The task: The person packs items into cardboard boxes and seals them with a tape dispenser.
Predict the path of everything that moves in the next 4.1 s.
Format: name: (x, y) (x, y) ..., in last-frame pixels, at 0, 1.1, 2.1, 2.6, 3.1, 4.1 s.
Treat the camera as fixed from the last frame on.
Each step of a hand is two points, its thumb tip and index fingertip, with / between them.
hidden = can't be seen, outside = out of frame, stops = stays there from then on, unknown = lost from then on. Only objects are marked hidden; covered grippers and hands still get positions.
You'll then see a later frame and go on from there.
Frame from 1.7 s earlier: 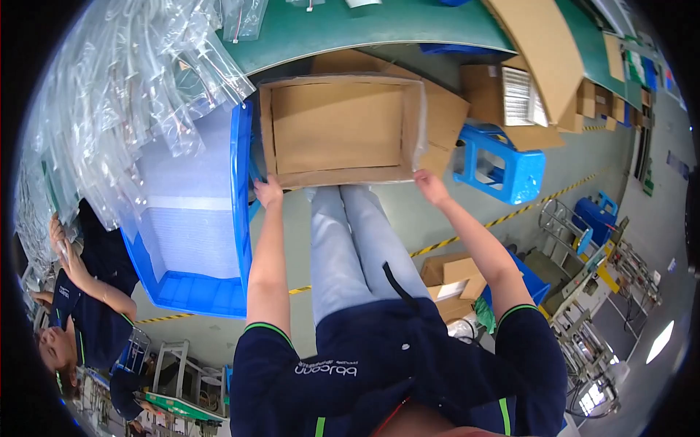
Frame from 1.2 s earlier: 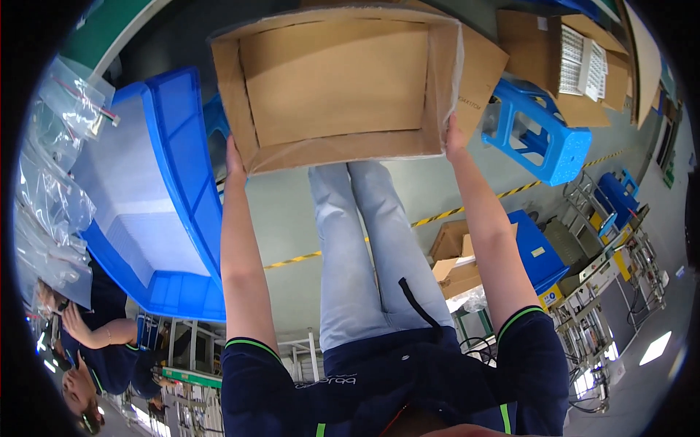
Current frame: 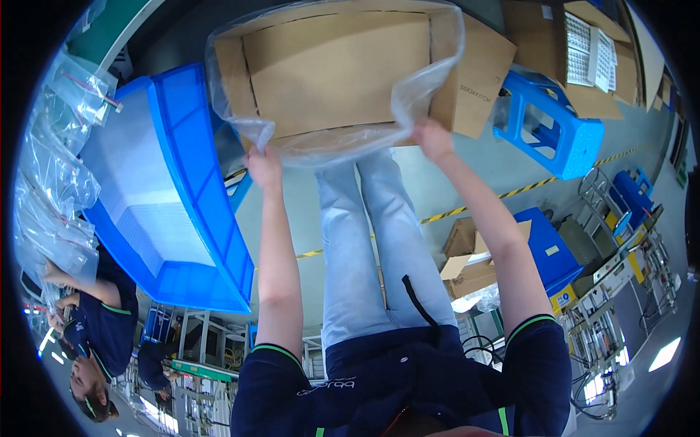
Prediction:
clear plastic liner bag: (339, 90) (352, 79) (346, 76) (345, 82) (346, 80) (352, 74)
left hand: (264, 145)/(259, 149) (249, 86)/(230, 79) (289, 70)/(271, 51) (323, 113)/(314, 92) (326, 112)/(323, 84) (339, 71)/(322, 59)
right hand: (417, 133)/(417, 130) (463, 21)/(465, 24) (399, 81)/(402, 56) (364, 130)/(358, 114) (357, 130)/(356, 97) (375, 76)/(391, 69)

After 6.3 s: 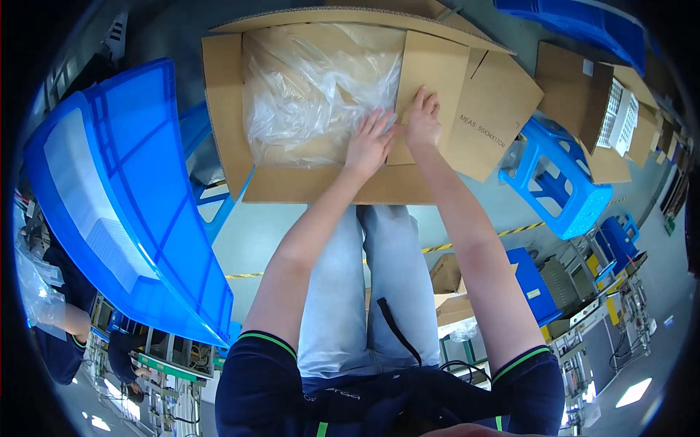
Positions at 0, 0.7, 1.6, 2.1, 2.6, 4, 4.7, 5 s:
clear plastic liner bag: (322, 95) (351, 95) stops
left hand: (391, 134)/(393, 121) (251, 127)/(223, 113) (226, 127)/(213, 121) (348, 104)/(305, 91) (349, 101)/(310, 84) (370, 99)/(381, 76) (336, 89)/(335, 65) (303, 16)/outside
right hand: (391, 129)/(422, 84) (385, 128)/(404, 89) (386, 125)/(403, 88) (390, 125)/(407, 88) (385, 124)/(410, 92) (472, 68)/(486, 60) (390, 89)/(411, 60) (391, 89)/(413, 58)

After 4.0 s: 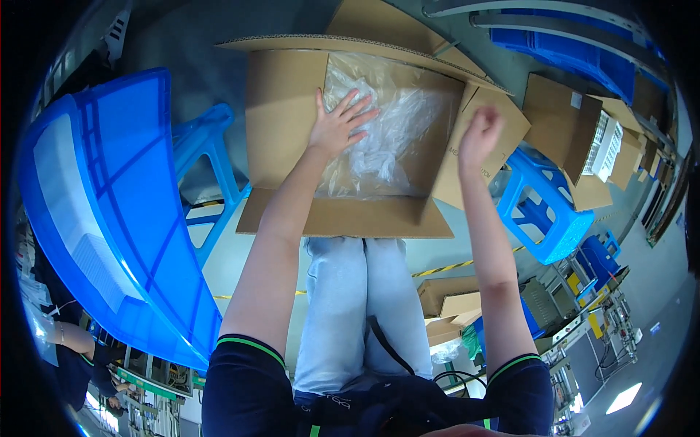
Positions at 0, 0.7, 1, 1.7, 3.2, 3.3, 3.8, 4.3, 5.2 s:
left hand: (369, 132)/(382, 110) (341, 122)/(343, 98) (322, 46)/(301, 11) (332, 81)/(325, 65) (314, 129)/(312, 107) (314, 130)/(312, 109) (313, 128)/(311, 109) (322, 150)/(316, 121) (320, 151)/(319, 125)
right hand: (471, 108)/(484, 100) (388, 123)/(411, 96) (389, 123)/(413, 93) (427, 126)/(439, 118) (361, 177)/(375, 155) (361, 193)/(375, 168) (348, 214)/(354, 198) (346, 135)/(361, 100) (335, 147)/(330, 127)

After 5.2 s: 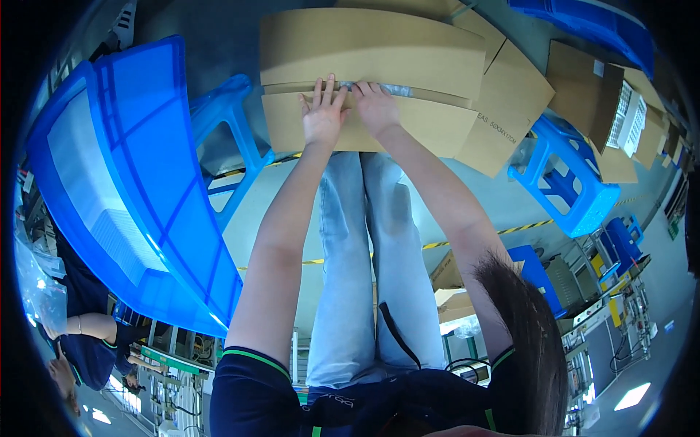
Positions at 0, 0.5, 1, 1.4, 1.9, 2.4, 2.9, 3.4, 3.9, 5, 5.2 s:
left hand: (348, 112)/(345, 87) (352, 111)/(346, 85) (352, 112)/(346, 85) (352, 112)/(344, 86) (353, 110)/(345, 85) (354, 112)/(349, 87) (352, 108)/(341, 76) (349, 159)/(337, 125) (308, 247)/(300, 219) (361, 277)/(347, 245) (364, 245)/(347, 219)
right hand: (363, 107)/(357, 88) (377, 97)/(388, 89) (384, 104)/(392, 94) (389, 112)/(404, 98) (376, 110)/(381, 89) (364, 116)/(362, 90) (381, 108)/(391, 74) (397, 122)/(419, 82) outside (576, 367)/(596, 309) unknown

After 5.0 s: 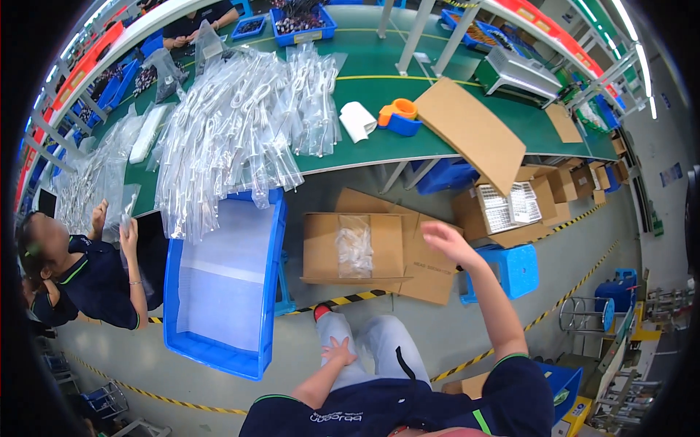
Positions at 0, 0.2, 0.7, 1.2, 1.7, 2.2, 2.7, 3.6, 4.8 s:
orange and blue tape dispenser: (400, 117) (400, 117) (416, 181) (425, 226) (430, 257) (415, 263) stops
left hand: (357, 358)/(346, 338) (357, 343)/(345, 328) (375, 291)/(372, 285) (364, 292)/(364, 280) (355, 278)/(358, 274) (357, 276)/(356, 262) (363, 257)/(355, 235) (349, 245)/(348, 232) (355, 249)/(356, 238)
right hand: (426, 238)/(423, 228) (405, 168)/(419, 150) (406, 100)/(422, 93) (430, 163)/(442, 152) (429, 259)/(436, 258) (427, 215)/(438, 206) (358, 215)/(365, 214) (369, 235)/(368, 230) (367, 262)/(368, 260)

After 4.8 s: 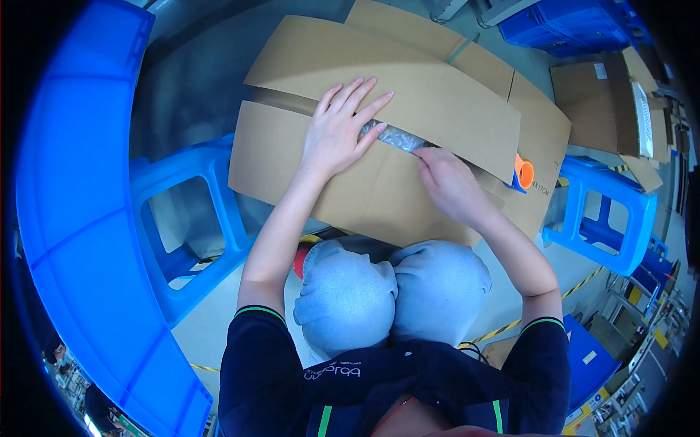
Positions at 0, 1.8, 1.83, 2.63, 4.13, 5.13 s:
brown cardboard box: (377, 133) (361, 128) (361, 127) (361, 128) (378, 131) (365, 120)
left hand: (386, 125)/(389, 94) (352, 108)/(336, 68) (350, 108)/(334, 66) (344, 114)/(309, 64) (368, 95)/(358, 67) (354, 95)/(343, 68)
right hand: (420, 164)/(420, 156) (369, 161)/(365, 131) (367, 157)/(365, 128) (356, 153)/(354, 122) (375, 116)/(379, 85) (361, 116)/(370, 84)

